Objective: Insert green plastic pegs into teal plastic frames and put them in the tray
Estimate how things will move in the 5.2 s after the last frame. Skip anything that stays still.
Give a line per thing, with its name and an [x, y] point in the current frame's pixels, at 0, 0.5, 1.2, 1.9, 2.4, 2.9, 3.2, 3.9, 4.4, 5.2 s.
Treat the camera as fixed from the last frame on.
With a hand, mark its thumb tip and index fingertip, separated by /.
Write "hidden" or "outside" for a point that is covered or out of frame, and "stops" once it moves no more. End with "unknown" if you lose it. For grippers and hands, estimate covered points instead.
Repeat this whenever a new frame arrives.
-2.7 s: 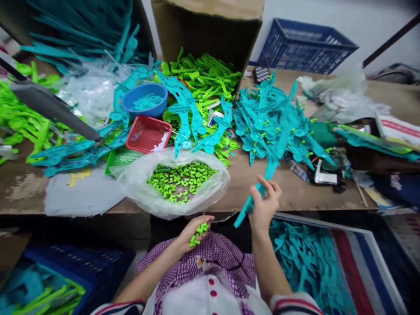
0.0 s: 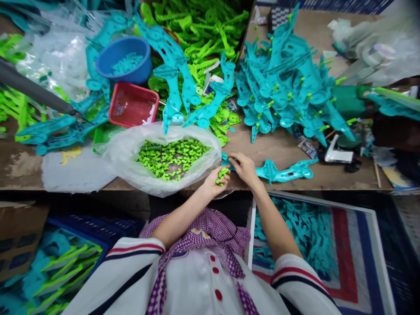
teal plastic frame: [269, 171] [269, 171] [269, 171] [273, 175] [272, 173] [270, 173] [270, 173] [266, 172] [289, 85] hidden
handful of green pegs: [222, 176] [223, 172] [226, 170] [266, 167] [267, 166] [269, 168] [268, 167] [247, 194] [204, 207] [176, 207]
small green peg: [228, 157] [231, 154] [231, 156] [231, 156] [231, 156] [231, 156] [231, 156] [233, 147] hidden hidden
small green peg: hidden hidden hidden [315, 174] [315, 166] [314, 165] [315, 169] [319, 178] hidden hidden
left hand: [225, 167]/[227, 166] [225, 166]/[228, 165] [230, 161]/[230, 162] [273, 159]/[279, 159] [273, 159]/[277, 159] [274, 160]/[277, 161] [273, 159]/[276, 160] [261, 186]/[263, 188] [212, 198]/[214, 199] [183, 196]/[186, 197]
right hand: [230, 159]/[226, 157] [231, 158]/[229, 154] [232, 166]/[228, 165] [320, 167]/[319, 165] [318, 162]/[312, 165] [313, 163]/[309, 165] [304, 160]/[300, 162] [278, 177]/[275, 173] [290, 92]/[289, 100] [176, 86]/[189, 65]

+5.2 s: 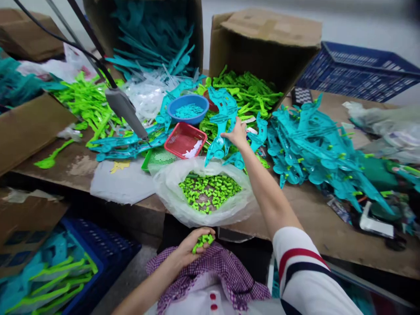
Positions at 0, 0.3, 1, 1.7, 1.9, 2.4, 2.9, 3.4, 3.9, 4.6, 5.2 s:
teal plastic frame: [226, 107] [244, 102] [313, 237] [300, 225] [300, 225] [300, 225] [300, 225] [300, 225] [300, 225] [300, 225] [297, 230]
handful of green pegs: [203, 242] [217, 238] [240, 235] [233, 223] [228, 214] [226, 201] [228, 201] [230, 200] [229, 201] stops
small green peg: hidden hidden hidden hidden [249, 202] [259, 207] [262, 219] [260, 220] [260, 219] [256, 218] [257, 211]
left hand: [212, 232]/[213, 233] [224, 227]/[227, 227] [247, 227]/[248, 225] [239, 213]/[242, 206] [234, 204]/[236, 199] [230, 194]/[233, 189] stops
right hand: [222, 131]/[235, 118] [247, 120]/[248, 114] [288, 249]/[290, 250] [243, 217]/[245, 217] [247, 202]/[248, 198] [261, 208]/[259, 202] [264, 215]/[261, 219] [261, 221]/[258, 222] [259, 219]/[257, 220] [256, 220]/[254, 219] [253, 214]/[254, 206]

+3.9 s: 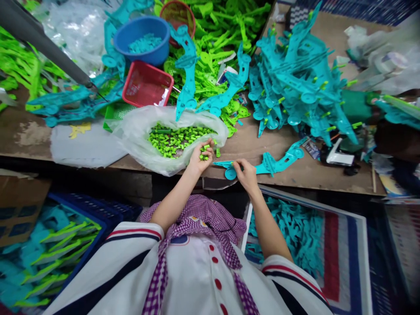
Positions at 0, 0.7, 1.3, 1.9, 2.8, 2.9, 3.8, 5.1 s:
teal plastic frame: [268, 164] [268, 164] [265, 166] [266, 166] [258, 171] [261, 170] [261, 172] [245, 169]
handful of green pegs: [205, 152] [205, 153] [204, 154] [200, 157] [244, 172] [260, 166] [257, 172] [201, 196]
small green peg: [234, 164] [231, 164] [231, 157] [223, 159] [212, 161] [212, 161] [212, 161] [207, 162]
small green peg: hidden hidden hidden hidden [279, 167] [294, 159] [292, 157] [287, 157]
left hand: [208, 144]/[209, 139] [208, 144]/[210, 139] [207, 147]/[209, 141] [205, 150]/[206, 146] [257, 161]/[259, 160] [271, 159]/[272, 158] [272, 168]/[274, 170] [215, 188]/[217, 191]
right hand: [233, 164]/[232, 166] [230, 165]/[230, 165] [227, 159]/[230, 154] [212, 149]/[206, 147] [278, 163]/[278, 165] [291, 162]/[294, 163] [294, 154]/[291, 155] [257, 177]/[258, 162]

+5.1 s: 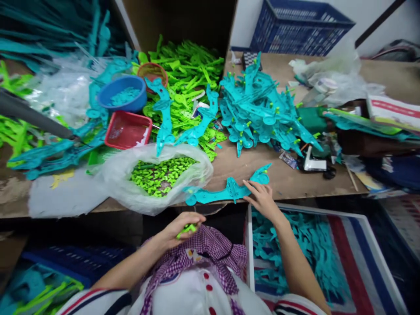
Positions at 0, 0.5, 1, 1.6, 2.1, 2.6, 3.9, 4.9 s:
teal plastic frame: [232, 190] [255, 198] [267, 154] [283, 101] stops
teal plastic frame: [164, 105] [164, 105] [164, 105] [161, 107] [232, 147] [250, 180] [250, 180] [251, 183]
handful of green pegs: [187, 230] [149, 214] [185, 190] [183, 193] [192, 202] [201, 212] [195, 187] [199, 186]
small green peg: [191, 191] [201, 184] hidden hidden hidden hidden hidden hidden
small green peg: [266, 172] [295, 186] hidden hidden hidden hidden hidden hidden
left hand: [201, 219]/[204, 221] [160, 198]/[163, 196] [191, 177]/[195, 176] [191, 181]/[194, 181] unknown
right hand: [244, 196]/[242, 181] [262, 209]/[261, 193] unknown

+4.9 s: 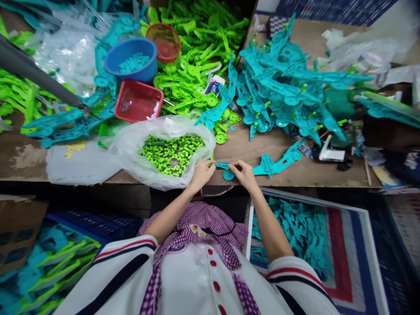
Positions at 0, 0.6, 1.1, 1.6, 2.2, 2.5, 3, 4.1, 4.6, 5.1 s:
teal plastic frame: [266, 165] [268, 171] [268, 171] [276, 168] [267, 169] [267, 169] [268, 169] [323, 185] [349, 79] [342, 84]
handful of green pegs: [209, 166] [202, 169] [210, 163] [248, 169] hidden hidden hidden hidden [181, 194] [185, 182]
small green peg: [230, 165] hidden hidden hidden [227, 167] [227, 167] [227, 167] [271, 147] hidden hidden
left hand: [215, 166]/[218, 164] [205, 154]/[209, 157] [211, 153]/[215, 153] [260, 161]/[260, 164] [260, 171]/[258, 171] [259, 171]/[257, 169] [256, 171]/[257, 169] [192, 167]/[195, 168] [194, 190]/[197, 192] [200, 179]/[204, 186]
right hand: [228, 166]/[229, 168] [212, 167]/[213, 162] [212, 175]/[206, 172] [310, 162]/[308, 160] [303, 154]/[298, 150] [300, 153]/[294, 151] [305, 160]/[310, 148] [367, 202]/[379, 195] [349, 69]/[344, 74] [214, 123]/[206, 110]

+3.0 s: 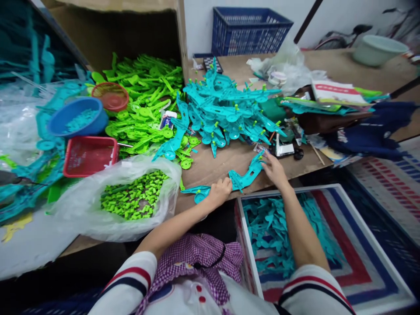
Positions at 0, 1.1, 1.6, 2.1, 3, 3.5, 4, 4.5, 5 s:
teal plastic frame: [236, 180] [286, 180] [263, 97] [262, 100] stops
teal plastic frame: [180, 126] [180, 126] [180, 126] [180, 126] [227, 179] [221, 183] [221, 183] [226, 181] [226, 181]
handful of green pegs: hidden hidden [153, 239] [152, 225] [178, 232] [175, 233] [177, 222] [180, 201] [180, 202]
small green peg: [199, 191] [225, 164] hidden hidden hidden hidden hidden hidden hidden
left hand: [228, 185]/[229, 183] [158, 205]/[164, 204] [165, 230]/[172, 230] [165, 218]/[175, 221] [178, 217]/[185, 221] [178, 212]/[185, 222] [183, 210]/[186, 206] [187, 197]/[187, 195] [187, 198]/[188, 196]
right hand: [264, 162]/[265, 151] [322, 185]/[324, 177] [259, 90]/[260, 93] [175, 152]/[164, 143] [203, 199]/[200, 181] [178, 225]/[176, 223] [197, 189]/[199, 188] [199, 190]/[202, 191] [195, 195]/[199, 196]

